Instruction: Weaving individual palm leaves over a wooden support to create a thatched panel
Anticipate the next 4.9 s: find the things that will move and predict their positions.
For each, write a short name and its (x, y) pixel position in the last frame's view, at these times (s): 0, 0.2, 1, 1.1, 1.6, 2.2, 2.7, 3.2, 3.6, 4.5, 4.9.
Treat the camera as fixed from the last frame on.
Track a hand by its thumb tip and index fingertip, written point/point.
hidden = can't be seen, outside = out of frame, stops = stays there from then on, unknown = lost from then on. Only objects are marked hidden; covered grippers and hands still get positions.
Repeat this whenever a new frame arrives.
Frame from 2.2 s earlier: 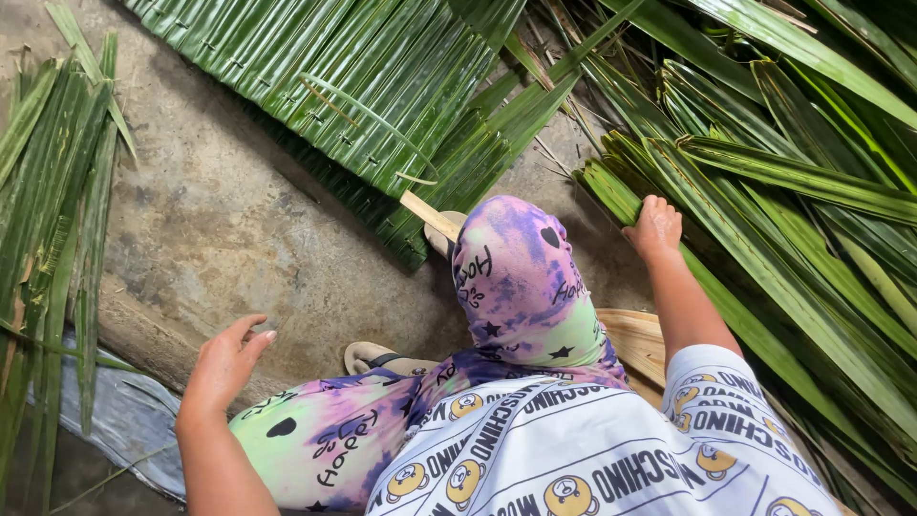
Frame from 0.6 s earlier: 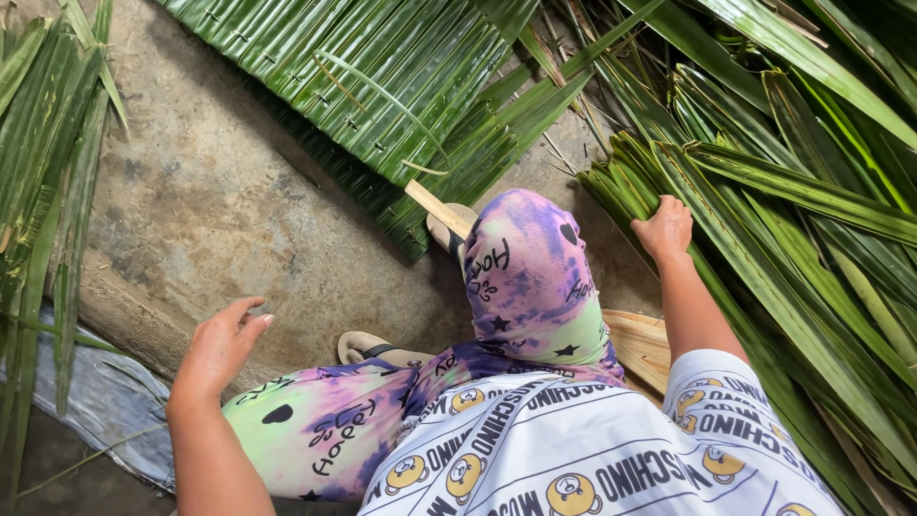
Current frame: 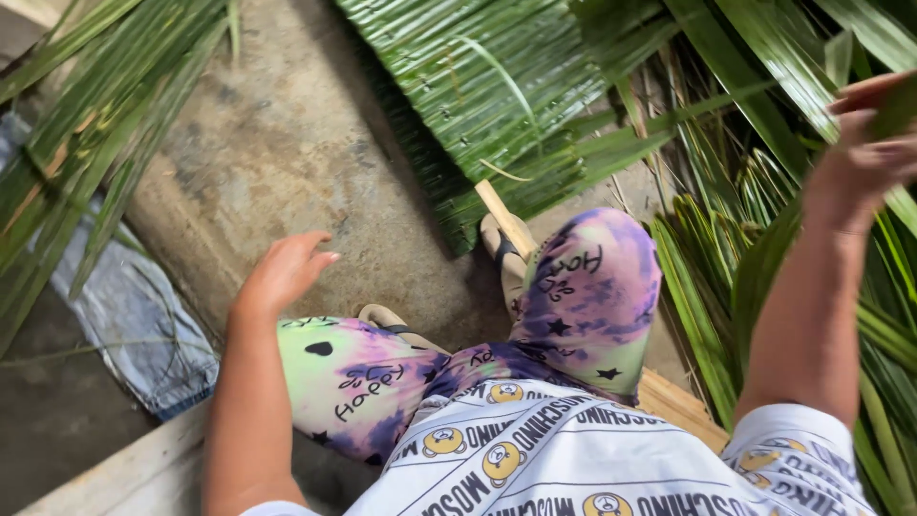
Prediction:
pair of long green palm leaves: (891, 122) (847, 117) (617, 95) (594, 131) (471, 174) (460, 160) (449, 161) (451, 160) (437, 168) (457, 162) (449, 177)
left hand: (328, 260)/(323, 241) (323, 266)/(324, 251) (362, 234)/(305, 190) (390, 229)/(340, 173) (412, 237)/(421, 227) (411, 206)/(402, 196) (407, 192)/(383, 187) (367, 181)/(346, 151) (359, 184)/(353, 203) (435, 228)/(417, 217) (433, 238)/(418, 218)

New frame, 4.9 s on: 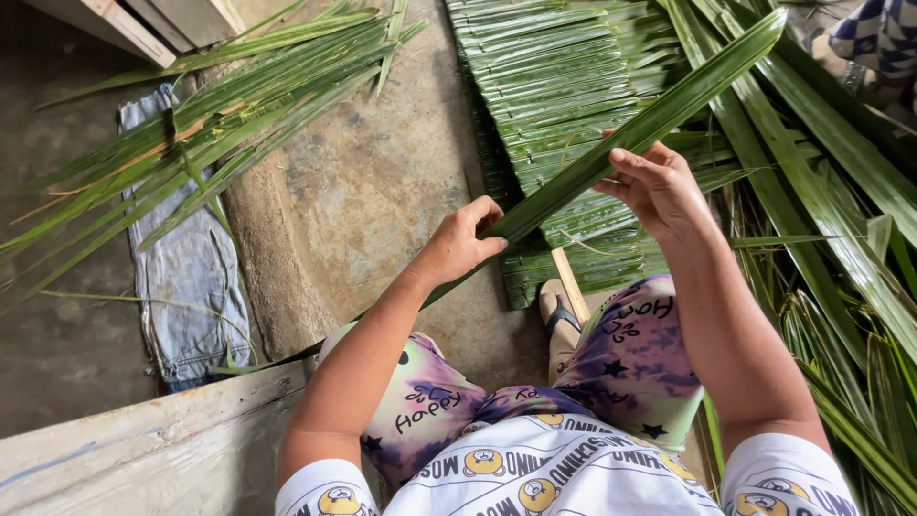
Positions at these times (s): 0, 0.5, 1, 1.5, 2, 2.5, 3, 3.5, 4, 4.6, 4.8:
pair of long green palm leaves: (545, 204) (539, 206) (540, 209) (521, 207) (524, 197) (526, 193) (528, 194) (590, 216) (502, 293) (502, 293) (513, 288)
left hand: (508, 248)/(501, 228) (495, 225)/(504, 234) (495, 239)/(499, 244) (471, 203)/(468, 188) (478, 216)/(478, 199) (483, 214)/(485, 197) (482, 217)/(485, 194) (510, 237)/(520, 214) (502, 295)/(501, 278) (496, 292)/(498, 270) (502, 289)/(503, 266)
right hand: (610, 154)/(609, 137) (601, 174)/(597, 140) (599, 190)/(588, 146) (609, 160)/(612, 152) (593, 166)/(594, 154) (580, 170)/(583, 161) (582, 161)/(590, 154) (726, 208)/(738, 190) (604, 277)/(601, 291) (582, 262)/(580, 271) (564, 273)/(560, 281)

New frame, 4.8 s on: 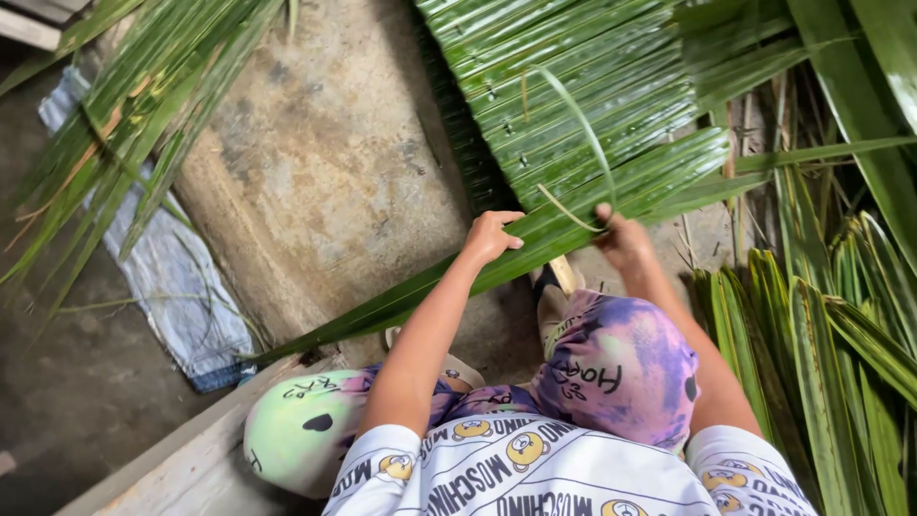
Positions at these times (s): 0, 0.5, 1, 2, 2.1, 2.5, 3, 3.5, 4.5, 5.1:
pair of long green palm leaves: (542, 235) (534, 239) (536, 239) (542, 239) (542, 237) (546, 224) (578, 201) (614, 187) (647, 166) (770, 155)
thatched palm panel on a wooden stick: (573, 79) (573, 79) (573, 79) (573, 79) (573, 79) (573, 79) (587, 80) (570, 69) (575, 51) (680, 73)
left hand: (525, 244)/(524, 215) (524, 246)/(523, 218) (524, 246)/(522, 219) (528, 244)/(526, 219) (527, 242)/(522, 218) (535, 232)/(504, 219) (553, 204)/(537, 206) (549, 202)/(537, 202) (554, 193)/(539, 191) (641, 181)/(623, 173)
right hand: (602, 205)/(600, 212) (565, 222)/(571, 221) (565, 225)/(572, 224) (561, 227)/(568, 227) (560, 227)/(567, 227) (563, 216)/(572, 216) (563, 208)/(571, 211) (585, 199)/(572, 210) (642, 148)/(648, 158) (819, 94)/(795, 98)

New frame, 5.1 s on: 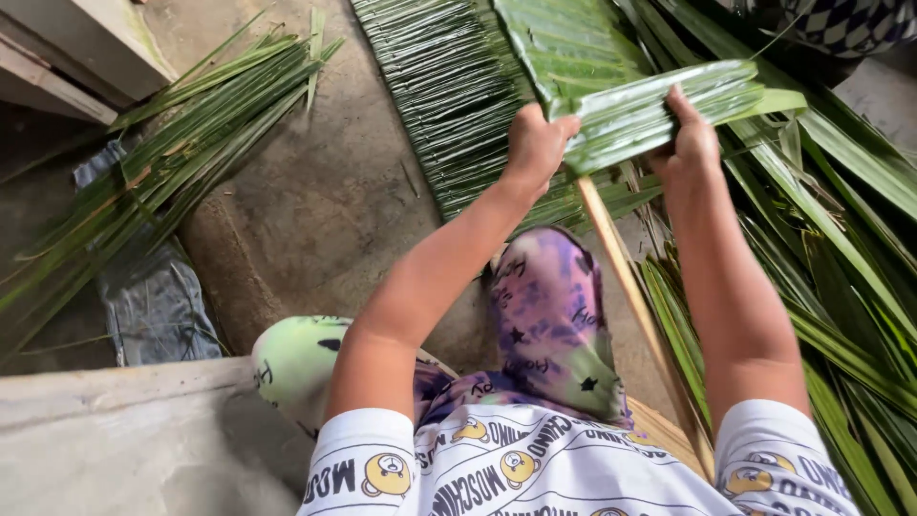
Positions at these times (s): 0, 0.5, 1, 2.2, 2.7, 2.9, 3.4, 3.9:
pair of long green palm leaves: (652, 115) (621, 158) (560, 231) (563, 230) (560, 220) (559, 215) stops
thatched palm panel on a wooden stick: (573, 43) (540, 86) (475, 148) (491, 131) (493, 136) (496, 136) (499, 144) (499, 144)
left hand: (573, 127)/(563, 130) (520, 189)/(511, 183) (478, 251)/(469, 250) (459, 223)/(470, 238) (461, 221)/(469, 238) (462, 219)/(469, 237) (459, 220)/(470, 226) (460, 222)/(473, 241)
right hand: (672, 84)/(665, 96) (634, 130)/(623, 140) (548, 215)/(562, 232) (556, 208)/(568, 226) (553, 204)/(567, 224) (553, 200)/(567, 218) (553, 187)/(564, 207) (555, 190)/(558, 209)

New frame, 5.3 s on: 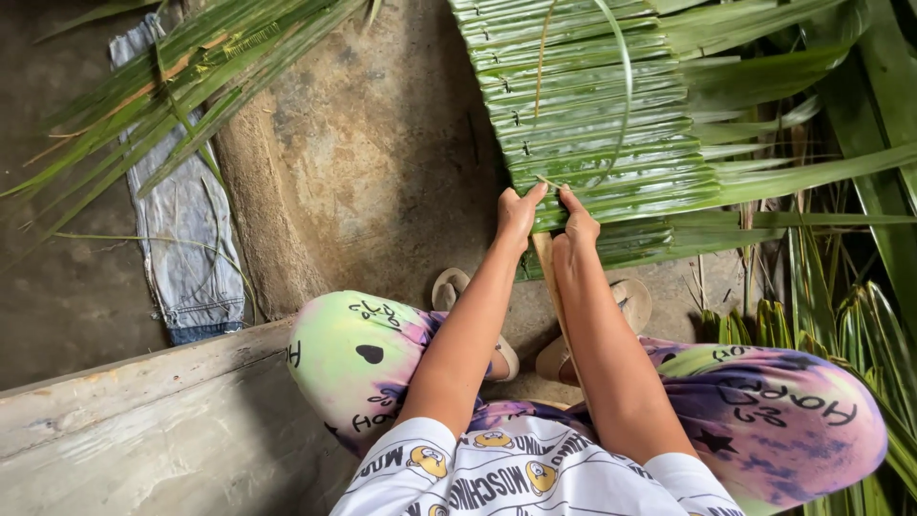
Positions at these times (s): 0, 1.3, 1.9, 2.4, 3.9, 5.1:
thin pale green binding strip: (626, 72) (575, 172) (625, 197) (620, 175) (614, 174) (595, 169)
left hand: (554, 184)/(534, 185) (527, 181)/(525, 176) (536, 196)/(530, 195) (509, 194)/(506, 196) (524, 236)/(536, 242) (544, 216)/(544, 210)

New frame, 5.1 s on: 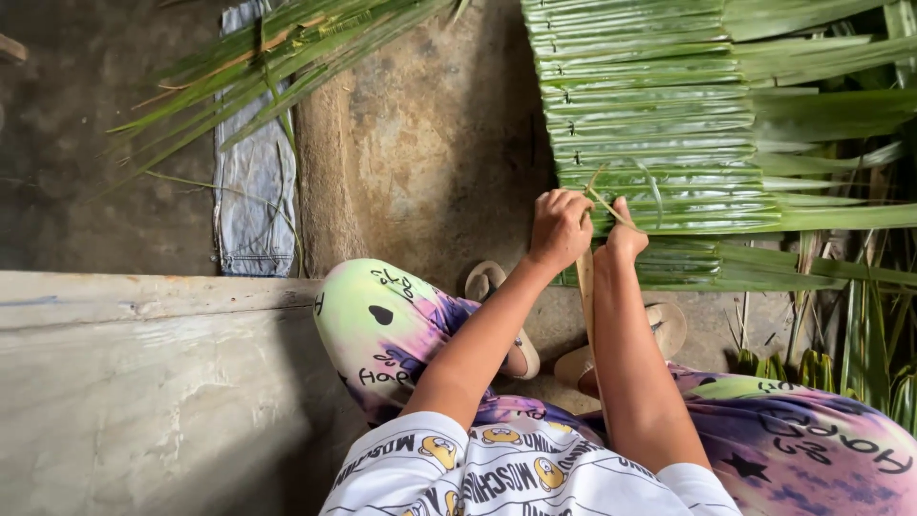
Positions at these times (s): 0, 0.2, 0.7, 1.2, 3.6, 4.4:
pair of long green palm leaves: (681, 216) (682, 220) (676, 200) (678, 212) (659, 194) (654, 209)
thatched palm panel on a wooden stick: (648, 107) (648, 107) (641, 83) (639, 89) (613, 82) (615, 112)
thin pale green binding strip: (648, 178) (645, 181) (600, 229) (604, 208) (625, 46) (666, 102)
left hand: (592, 217)/(593, 211) (608, 215)/(602, 214) (796, 455)/(822, 400) (650, 232)/(648, 238) outside (590, 167)/(587, 152)
right hand: (622, 195)/(624, 214) (621, 193)/(622, 214) (623, 187)/(619, 193) (634, 177)/(633, 195) (640, 188)/(630, 203) (668, 201)/(638, 194)

